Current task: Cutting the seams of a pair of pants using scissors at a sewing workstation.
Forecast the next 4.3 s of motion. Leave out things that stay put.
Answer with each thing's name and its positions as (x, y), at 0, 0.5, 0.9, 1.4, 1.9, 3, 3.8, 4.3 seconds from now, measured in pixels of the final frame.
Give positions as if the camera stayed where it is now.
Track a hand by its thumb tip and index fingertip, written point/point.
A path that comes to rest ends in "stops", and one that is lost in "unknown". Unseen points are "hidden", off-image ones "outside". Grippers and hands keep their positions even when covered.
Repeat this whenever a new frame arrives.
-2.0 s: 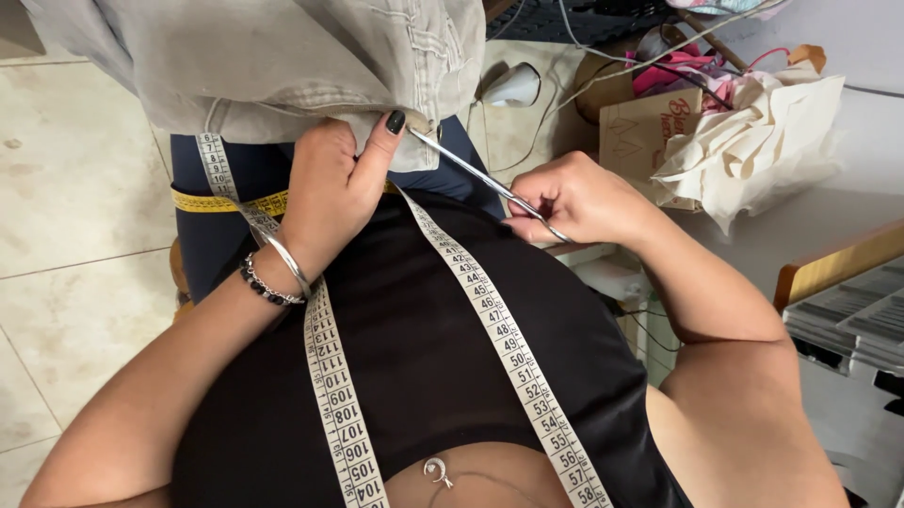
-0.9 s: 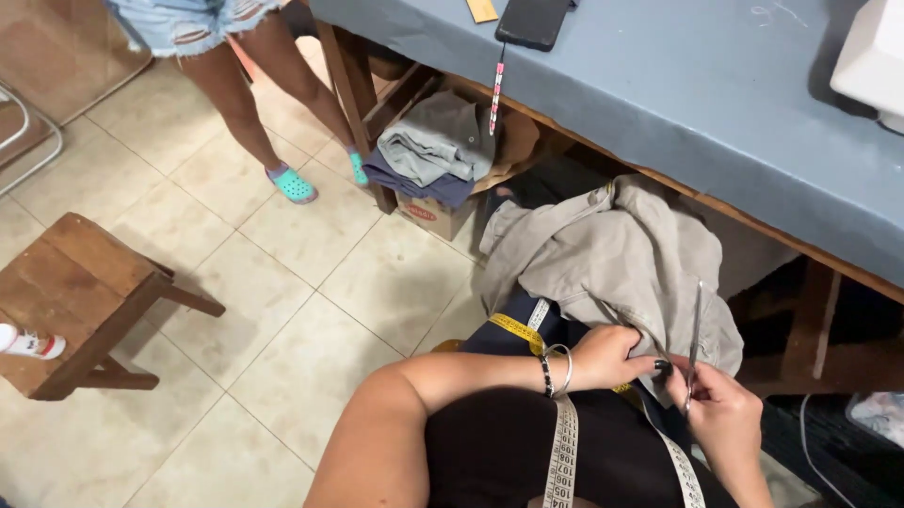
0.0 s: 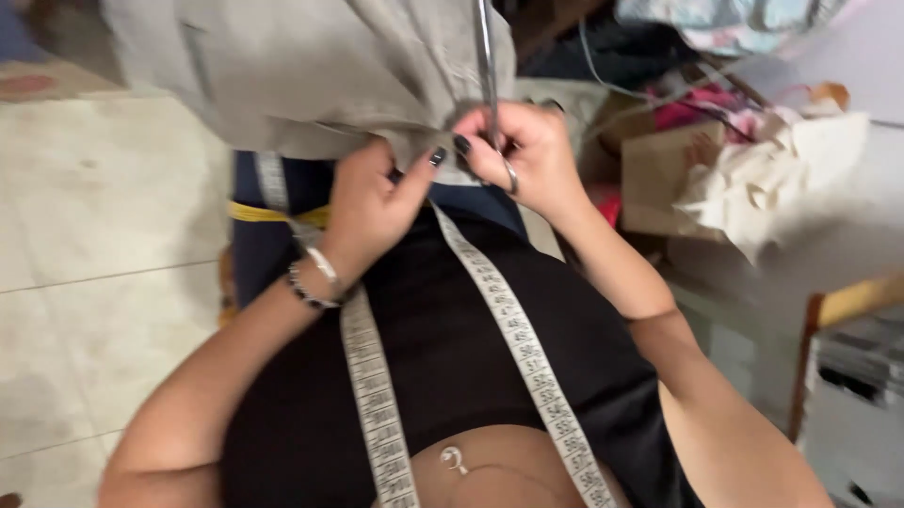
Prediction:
silver scissors: (489, 87) (493, 104) (483, 123) (459, 124) (484, 113) (478, 104) (518, 200) (517, 199)
beige pants: (332, 71) (341, 102) (345, 98) (351, 104) (357, 100) (349, 88) (359, 98) (356, 97)
left hand: (426, 159)/(415, 175) (430, 160)/(417, 173) (447, 164)/(401, 193) (431, 159)/(381, 197) (423, 163)/(394, 190) (431, 147)/(379, 191) (434, 158)/(402, 194) (433, 163)/(407, 188)
right hand: (453, 139)/(460, 135) (456, 138)/(455, 142) (457, 169)/(459, 164) (451, 152)/(453, 140) (458, 143)/(454, 147) (452, 139)/(462, 149) (541, 239)/(562, 231) (540, 243)/(565, 240)

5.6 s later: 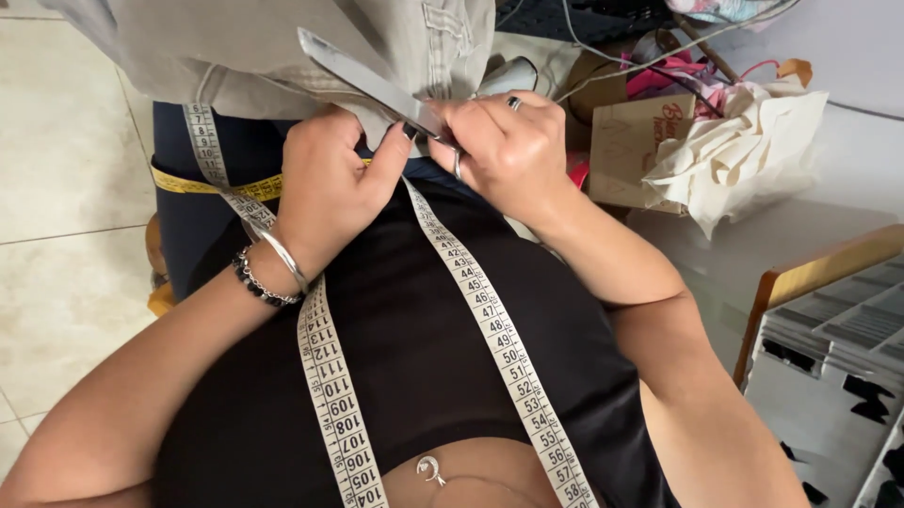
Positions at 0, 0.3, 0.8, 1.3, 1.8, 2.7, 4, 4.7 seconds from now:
silver scissors: (393, 99) (440, 75) (432, 44) (439, 46) (457, 40) (498, 171) (499, 173) (413, 58)
beige pants: (297, 54) (289, 50) outside outside outside (302, 44) (296, 44) (277, 31)
left hand: (405, 129)/(346, 172) (405, 125)/(356, 173) (399, 114)/(353, 147) (408, 111)/(365, 151) (401, 118)/(378, 157) (397, 121)/(362, 171) (408, 125)/(363, 170) (396, 118)/(330, 165)
right hand: (423, 146)/(443, 112) (430, 114)/(435, 106) (421, 107)/(424, 93) (428, 107)/(431, 92) (436, 116)/(451, 107) (518, 211)/(544, 205) (512, 216)/(543, 223) (418, 104)/(440, 108)

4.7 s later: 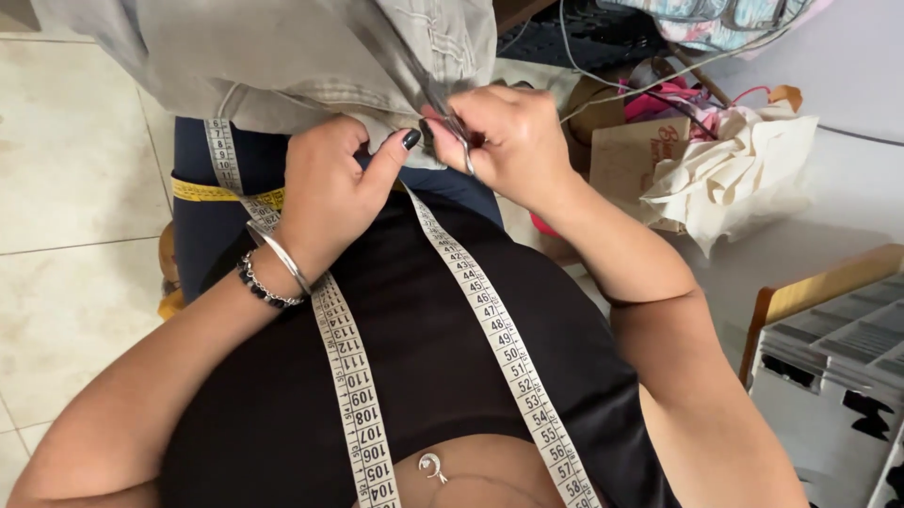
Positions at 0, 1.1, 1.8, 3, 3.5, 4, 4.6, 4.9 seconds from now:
silver scissors: (424, 82) (461, 80) (450, 74) (442, 74) (439, 69) (438, 71) (467, 61) (467, 75)
beige pants: (304, 56) (315, 53) (311, 47) outside outside outside (304, 21) (299, 38)
left hand: (407, 135)/(345, 176) (408, 148)/(360, 175) (402, 127)/(351, 169) (403, 120)/(364, 154) (403, 115)/(364, 153) (404, 117)/(364, 155) (404, 125)/(380, 168) (411, 123)/(382, 169)
right hand: (428, 123)/(447, 127) (445, 120)/(446, 120) (437, 112)/(441, 106) (430, 128)/(433, 114) (433, 123)/(436, 112) (427, 126)/(433, 114) (439, 114)/(448, 110) (439, 122)/(447, 112)

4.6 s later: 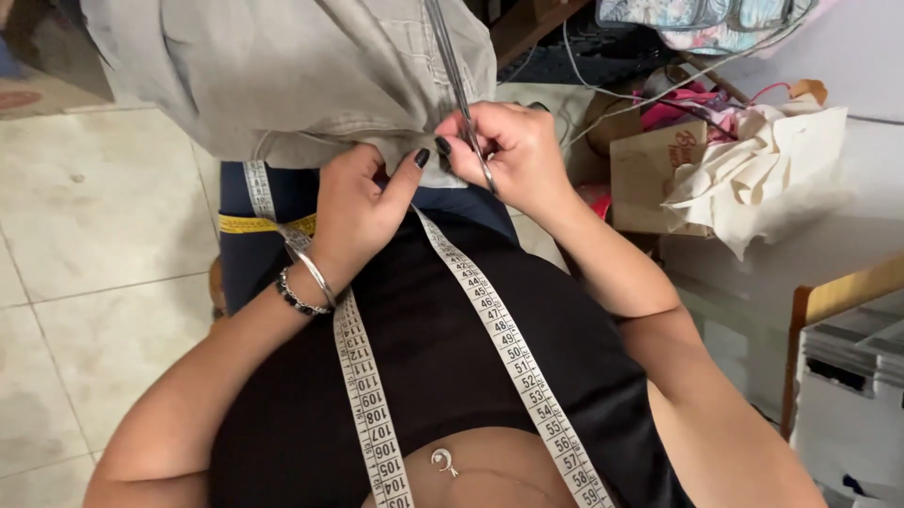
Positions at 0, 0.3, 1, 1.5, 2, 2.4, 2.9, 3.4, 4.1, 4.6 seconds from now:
silver scissors: (459, 92) (461, 104) (459, 100) (456, 94) (524, 200) (506, 197) (502, 200) (545, 184) (439, 105) (451, 89)
beige pants: (318, 73) (314, 88) (325, 91) (327, 83) (325, 100) (329, 102) (329, 103) (331, 101) (319, 102) (331, 91)
left hand: (409, 152)/(391, 192) (414, 150)/(392, 192) (419, 161)/(379, 195) (420, 136)/(370, 177) (421, 145)/(368, 181) (422, 150)/(369, 187) (423, 154)/(395, 185) (413, 151)/(389, 191) (413, 156)/(370, 194) (423, 157)/(389, 195)
right hand: (438, 140)/(447, 135) (439, 146)/(446, 137) (436, 139)/(480, 155) (440, 126)/(441, 121) (534, 236)/(552, 226) (528, 229)/(551, 225) (520, 237)/(547, 233) (527, 217)/(553, 204) (434, 130)/(445, 127) (429, 133)/(436, 127)

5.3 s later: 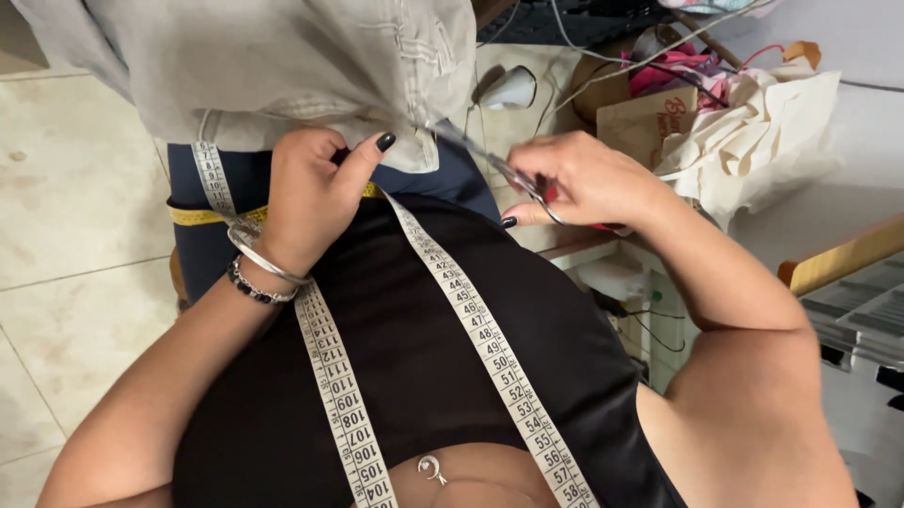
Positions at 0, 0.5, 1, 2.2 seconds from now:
silver scissors: (500, 169) (486, 181) (480, 179) (482, 144)
beige pants: (297, 68) (299, 71) (296, 66) (178, 16)
left hand: (380, 134)/(335, 182) (384, 142)/(340, 189) (381, 138)/(339, 188) (370, 113)/(316, 161)
right hand: (507, 221)/(524, 192) (513, 220)/(542, 210) (508, 225)/(544, 211) (503, 190)/(526, 169)

